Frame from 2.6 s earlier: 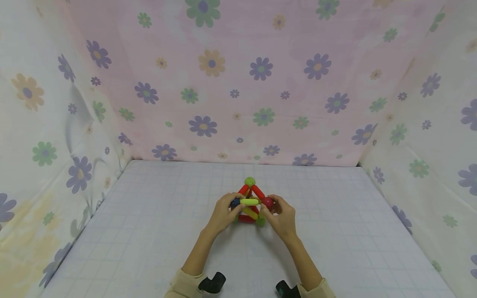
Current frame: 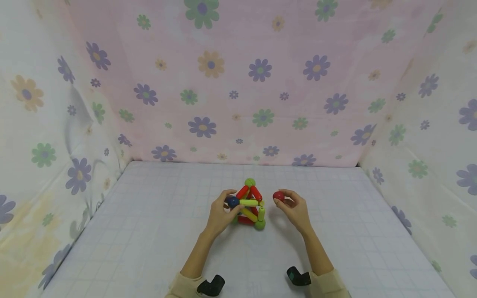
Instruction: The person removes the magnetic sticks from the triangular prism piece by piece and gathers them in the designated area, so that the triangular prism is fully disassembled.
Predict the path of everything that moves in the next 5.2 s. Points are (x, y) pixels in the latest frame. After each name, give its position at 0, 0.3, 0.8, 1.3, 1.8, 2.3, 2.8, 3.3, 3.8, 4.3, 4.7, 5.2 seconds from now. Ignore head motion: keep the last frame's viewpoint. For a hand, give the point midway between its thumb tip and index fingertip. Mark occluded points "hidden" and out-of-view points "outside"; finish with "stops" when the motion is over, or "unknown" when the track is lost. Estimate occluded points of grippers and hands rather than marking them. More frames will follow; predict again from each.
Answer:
red magnetic ball: (279, 196) (279, 194) (278, 189) (275, 184) stops
right hand: (282, 197) (283, 194) (281, 188) (280, 183) (280, 181) (280, 181) (282, 183) (284, 186) (283, 190) (280, 194) (273, 198) (267, 201)

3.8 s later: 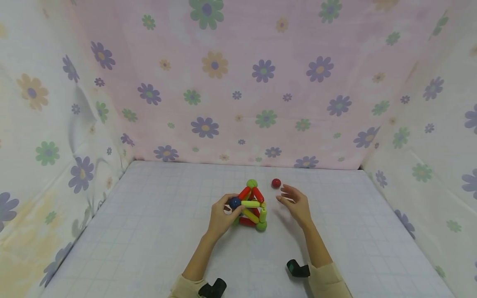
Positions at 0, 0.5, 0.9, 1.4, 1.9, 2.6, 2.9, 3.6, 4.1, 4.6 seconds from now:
right hand: (285, 191) (282, 195) (275, 200) (269, 203) (264, 205) (263, 206) (261, 206) stops

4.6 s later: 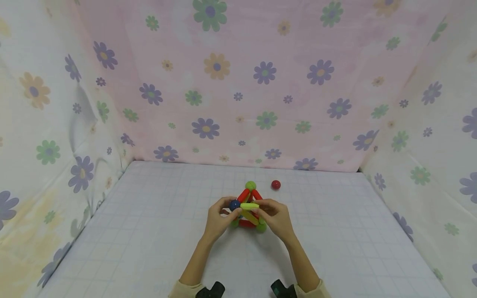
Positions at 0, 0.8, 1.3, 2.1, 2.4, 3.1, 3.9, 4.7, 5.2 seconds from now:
lime green magnetic stick: (250, 206) (250, 207) (250, 207) (254, 206) (258, 206) (276, 202) (293, 195) (297, 191) (294, 188)
right hand: (259, 207) (256, 209) (256, 209) (259, 208) (264, 208) (282, 205) (300, 197) (305, 192) (302, 188)

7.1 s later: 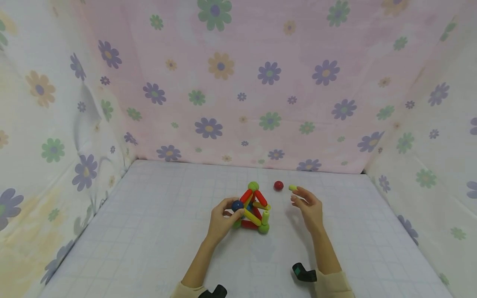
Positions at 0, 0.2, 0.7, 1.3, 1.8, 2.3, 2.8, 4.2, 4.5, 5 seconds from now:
red magnetic stick: (261, 199) (261, 199) (261, 199) (261, 198) (262, 197) (266, 193) (267, 188) (255, 190) (256, 191) (262, 189)
left hand: (246, 206) (246, 206) (246, 206) (246, 206) (246, 206) (246, 206) (246, 206) (250, 190) stops
right hand: (299, 193) (291, 196) (273, 199) (265, 200) (264, 199) (269, 194) (271, 187) (260, 190) (261, 192) (266, 191)

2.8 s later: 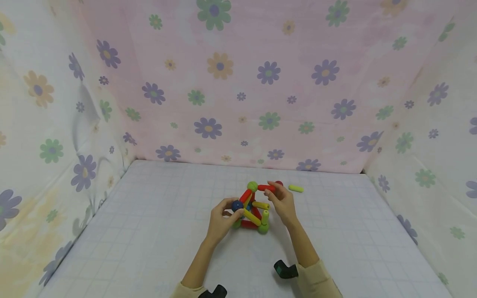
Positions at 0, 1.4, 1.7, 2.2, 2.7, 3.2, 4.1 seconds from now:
red magnetic stick: (267, 188) (255, 190) (255, 191) (261, 189) (278, 190) (296, 189) (298, 193)
left hand: (245, 206) (250, 190) stops
right hand: (271, 187) (260, 190) (260, 192) (266, 191) (282, 191) (303, 190) (307, 193)

